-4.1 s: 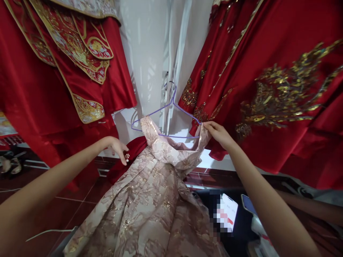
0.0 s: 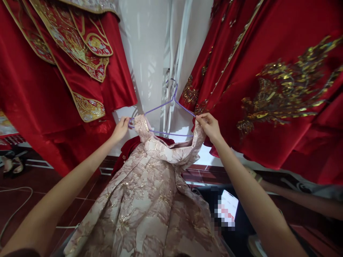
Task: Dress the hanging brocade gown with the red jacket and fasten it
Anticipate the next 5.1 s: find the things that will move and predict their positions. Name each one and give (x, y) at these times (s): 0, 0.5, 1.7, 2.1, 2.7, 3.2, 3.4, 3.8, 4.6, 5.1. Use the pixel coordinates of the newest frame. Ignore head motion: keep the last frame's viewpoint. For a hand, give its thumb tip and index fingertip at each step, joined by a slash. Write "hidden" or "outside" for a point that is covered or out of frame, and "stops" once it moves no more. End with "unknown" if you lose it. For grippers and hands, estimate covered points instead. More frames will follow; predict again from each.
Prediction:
red jacket with floral clasps: (130, 148) (123, 150) (152, 129) (150, 130) (160, 125) (168, 125) (169, 125) (171, 131) (171, 143) (172, 147)
purple wire hanger: (173, 112) (173, 112) (174, 112) (172, 114) (172, 112) (172, 112) (171, 112) (172, 101) stops
left hand: (129, 120)/(132, 121) (120, 144)/(121, 145) (164, 112)/(158, 116) (157, 116)/(154, 119) (154, 114)/(153, 116) (154, 115)/(152, 118) (154, 115)/(152, 117) (154, 115)/(152, 118) (161, 136)/(163, 133) (160, 141)/(159, 139)
right hand: (197, 117)/(199, 119) (197, 117)/(199, 119) (189, 117)/(193, 125) (172, 133)/(174, 131) unknown

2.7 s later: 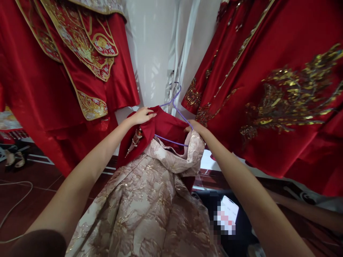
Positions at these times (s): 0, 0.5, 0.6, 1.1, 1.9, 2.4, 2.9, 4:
red jacket with floral clasps: (161, 126) (170, 127) (170, 127) (171, 133) (171, 144) stops
purple wire hanger: (173, 114) (173, 114) (172, 114) (174, 104) stops
left hand: (156, 115)/(154, 117) (156, 116)/(153, 119) (155, 116)/(153, 118) (156, 117)/(153, 119) (162, 138)/(164, 135) (160, 142)/(159, 141) (163, 144)/(163, 143) (143, 161)/(146, 146)

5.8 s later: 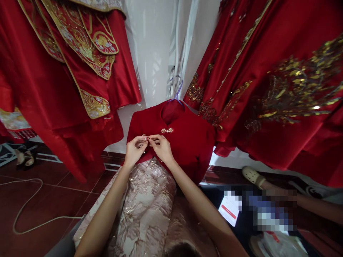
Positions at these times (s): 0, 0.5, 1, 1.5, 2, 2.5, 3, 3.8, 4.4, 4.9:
left hand: (148, 143)/(148, 139) (147, 142)/(147, 139) (145, 157)/(143, 148) (148, 156)/(148, 154) (149, 155)/(148, 152) (147, 156)/(146, 153) (144, 153)/(141, 150) stops
right hand: (151, 142)/(149, 139) (152, 141)/(149, 138) (163, 155)/(161, 153) (160, 164)/(163, 163) (151, 152)/(152, 153) (151, 155)/(150, 153) (216, 185)/(234, 185) (221, 195)/(242, 197) (222, 202)/(240, 201) (221, 201)/(242, 202)

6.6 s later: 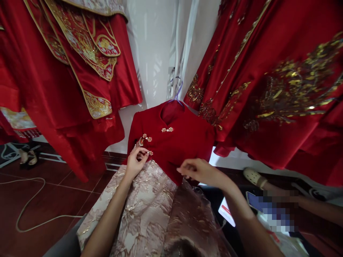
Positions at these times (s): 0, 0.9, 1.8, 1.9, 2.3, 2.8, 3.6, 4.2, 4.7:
pink and gold brocade gown: (155, 203) (155, 203) (155, 203) (155, 203) (155, 203) (155, 203) (155, 203) (155, 190) (155, 192)
red jacket with floral clasps: (174, 141) (174, 140) (174, 141) (174, 141) (174, 141) (173, 142) (175, 117) (132, 147) (132, 144)
purple wire hanger: (176, 99) (176, 99) (176, 99) (176, 99) (176, 99) (176, 99) (176, 99) (176, 110) (177, 110)
left hand: (148, 154)/(147, 152) (152, 154)/(149, 152) (151, 139)/(151, 141) (152, 140)/(151, 141) (169, 133)/(169, 131) (170, 131)/(171, 133) (138, 115)/(139, 110) (133, 145)/(133, 140) (153, 115)/(150, 119)
right hand: (181, 170)/(182, 175) (155, 165)/(153, 152) (159, 161)/(163, 159) (159, 162)/(162, 160) (166, 169)/(174, 167) (175, 140)/(178, 134) (194, 120)/(210, 117) (208, 119)/(211, 127) (210, 121)/(208, 124)

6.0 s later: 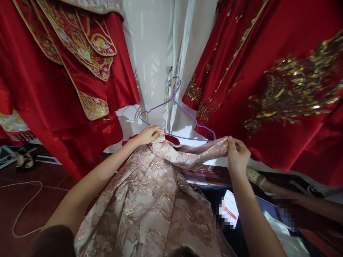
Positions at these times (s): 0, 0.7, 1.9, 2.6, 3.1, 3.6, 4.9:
red jacket with floral clasps: (129, 145) (129, 145) (129, 145) (130, 147) (128, 139) (128, 137) (145, 131)
left hand: (161, 132)/(159, 136) (168, 132)/(167, 136) (133, 125)/(134, 127) (133, 137)/(130, 138) (141, 104)/(139, 105) (141, 100)/(140, 102) (155, 119)/(152, 118)
right hand: (231, 138)/(228, 139) (203, 112)/(203, 115) (203, 111)/(205, 113) (201, 112)/(204, 114) (204, 112)/(206, 116) (202, 112)/(205, 117) (176, 114)/(180, 113)

